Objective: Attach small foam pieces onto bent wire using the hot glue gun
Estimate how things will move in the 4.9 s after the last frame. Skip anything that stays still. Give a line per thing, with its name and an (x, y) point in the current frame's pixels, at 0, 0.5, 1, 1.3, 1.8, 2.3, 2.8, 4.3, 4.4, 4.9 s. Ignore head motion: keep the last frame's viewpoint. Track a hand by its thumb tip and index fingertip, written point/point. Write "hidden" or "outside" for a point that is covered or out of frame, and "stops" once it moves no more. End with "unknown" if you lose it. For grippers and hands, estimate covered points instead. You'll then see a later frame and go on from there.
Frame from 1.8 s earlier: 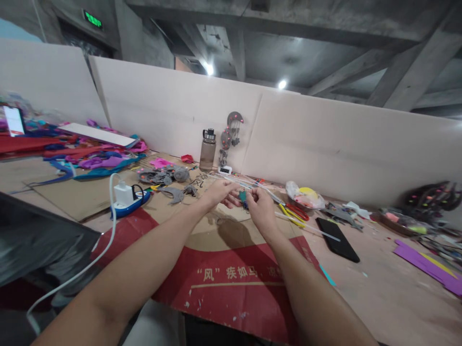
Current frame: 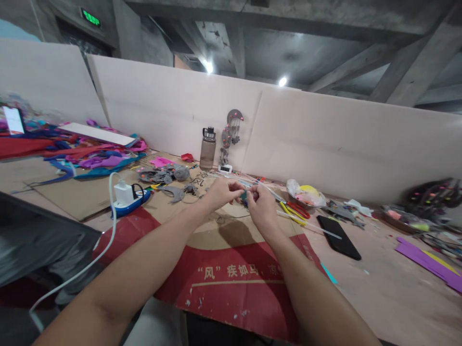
teal foam piece on bent wire: (244, 195) (241, 192) (215, 164) (213, 161) (225, 169) (228, 175) (225, 172) (229, 179) stops
blue hot glue gun: (245, 204) (245, 204) (245, 204) (245, 204) (257, 204) (259, 179) (259, 178) (249, 184) stops
left hand: (245, 193)/(247, 193) (239, 188)/(240, 190) (212, 162)/(211, 162) (209, 158)/(207, 159) (221, 168)/(223, 170) (228, 171)/(225, 174) (223, 170)/(220, 172) (231, 173)/(226, 176) stops
right hand: (249, 192)/(247, 194) (245, 193)/(244, 194) (223, 209)/(218, 210) (246, 191)/(244, 198) (257, 210)/(256, 210) (250, 190)/(253, 184) (252, 191)/(254, 183) (246, 196)/(247, 186) stops

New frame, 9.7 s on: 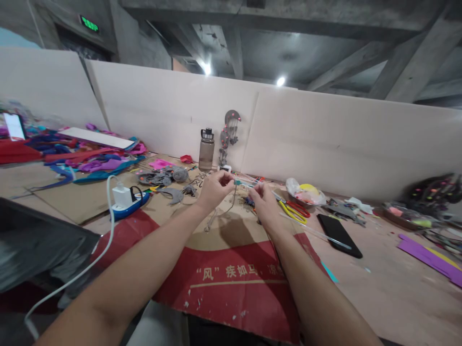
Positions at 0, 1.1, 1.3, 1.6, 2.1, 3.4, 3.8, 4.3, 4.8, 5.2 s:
teal foam piece on bent wire: (238, 183) (243, 187) (244, 187) (244, 188) (243, 191) stops
left hand: (232, 182)/(234, 181) (243, 185)/(240, 187) (243, 186)/(240, 188) (243, 187)/(241, 189) (245, 188)/(242, 189) (226, 182)/(224, 185) stops
right hand: (251, 189)/(253, 191) (246, 187)/(246, 191) (247, 186)/(246, 192) (247, 187)/(247, 192) (247, 187)/(245, 191) (246, 194)/(245, 197) stops

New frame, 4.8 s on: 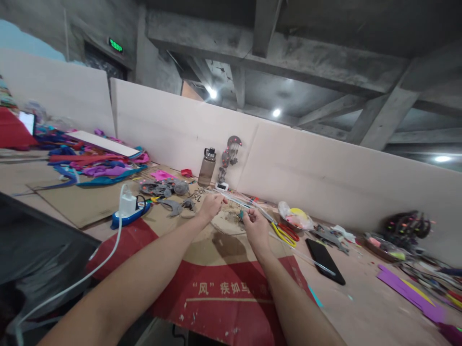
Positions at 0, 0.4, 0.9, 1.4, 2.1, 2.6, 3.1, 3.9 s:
teal foam piece on bent wire: (241, 214) (242, 213) (243, 214) (241, 212) (200, 183) (223, 189) (229, 197) (224, 194)
blue hot glue gun: hidden hidden hidden hidden hidden (252, 228) (255, 212) (247, 203)
right hand: (244, 212)/(243, 216) (244, 212)/(243, 215) (245, 210)/(244, 213) (243, 210)/(241, 212) (233, 217)/(228, 224) (253, 223)/(259, 229) (253, 221)/(253, 220) (241, 212)/(243, 207)

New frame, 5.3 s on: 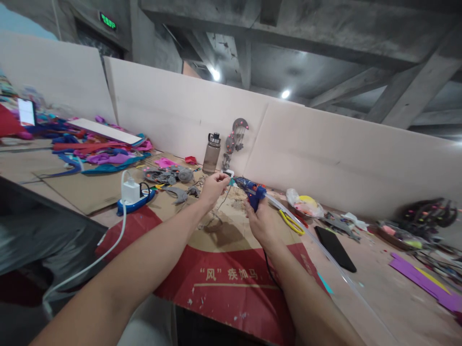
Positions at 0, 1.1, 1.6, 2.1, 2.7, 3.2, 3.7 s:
teal foam piece on bent wire: (232, 182) (232, 181) (241, 188) (247, 193) (249, 197) (249, 199) (245, 203)
blue hot glue gun: (253, 190) (255, 190) (258, 209) stops
left hand: (233, 178)/(229, 180) (233, 179)/(230, 180) (242, 184)/(237, 186) (244, 191)/(243, 191) (248, 194)/(246, 196) (249, 196)/(246, 197) (247, 198)/(243, 202)
right hand: (247, 201)/(248, 194) (248, 200)/(252, 195) (257, 209)/(265, 212) (244, 198)/(252, 191) (254, 195)/(252, 197) (253, 195)/(251, 198) (250, 198)/(250, 203)

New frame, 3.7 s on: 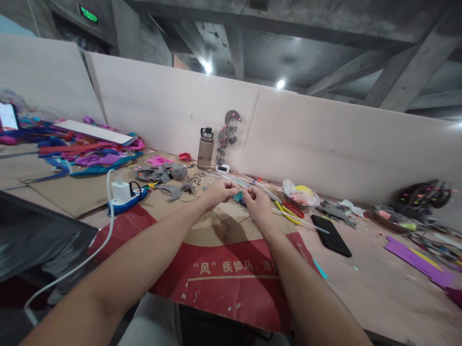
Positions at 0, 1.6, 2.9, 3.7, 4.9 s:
teal foam piece on bent wire: (238, 196) (251, 191) (242, 200) (238, 194) (222, 171)
left hand: (240, 191)/(236, 195) (237, 184)/(230, 190) (241, 198)/(243, 197) (236, 191)/(236, 191) (220, 168)/(217, 168)
right hand: (243, 190)/(244, 196) (258, 187)/(256, 195) (245, 195)/(244, 199) (242, 196)/(240, 197) (251, 212)/(259, 215)

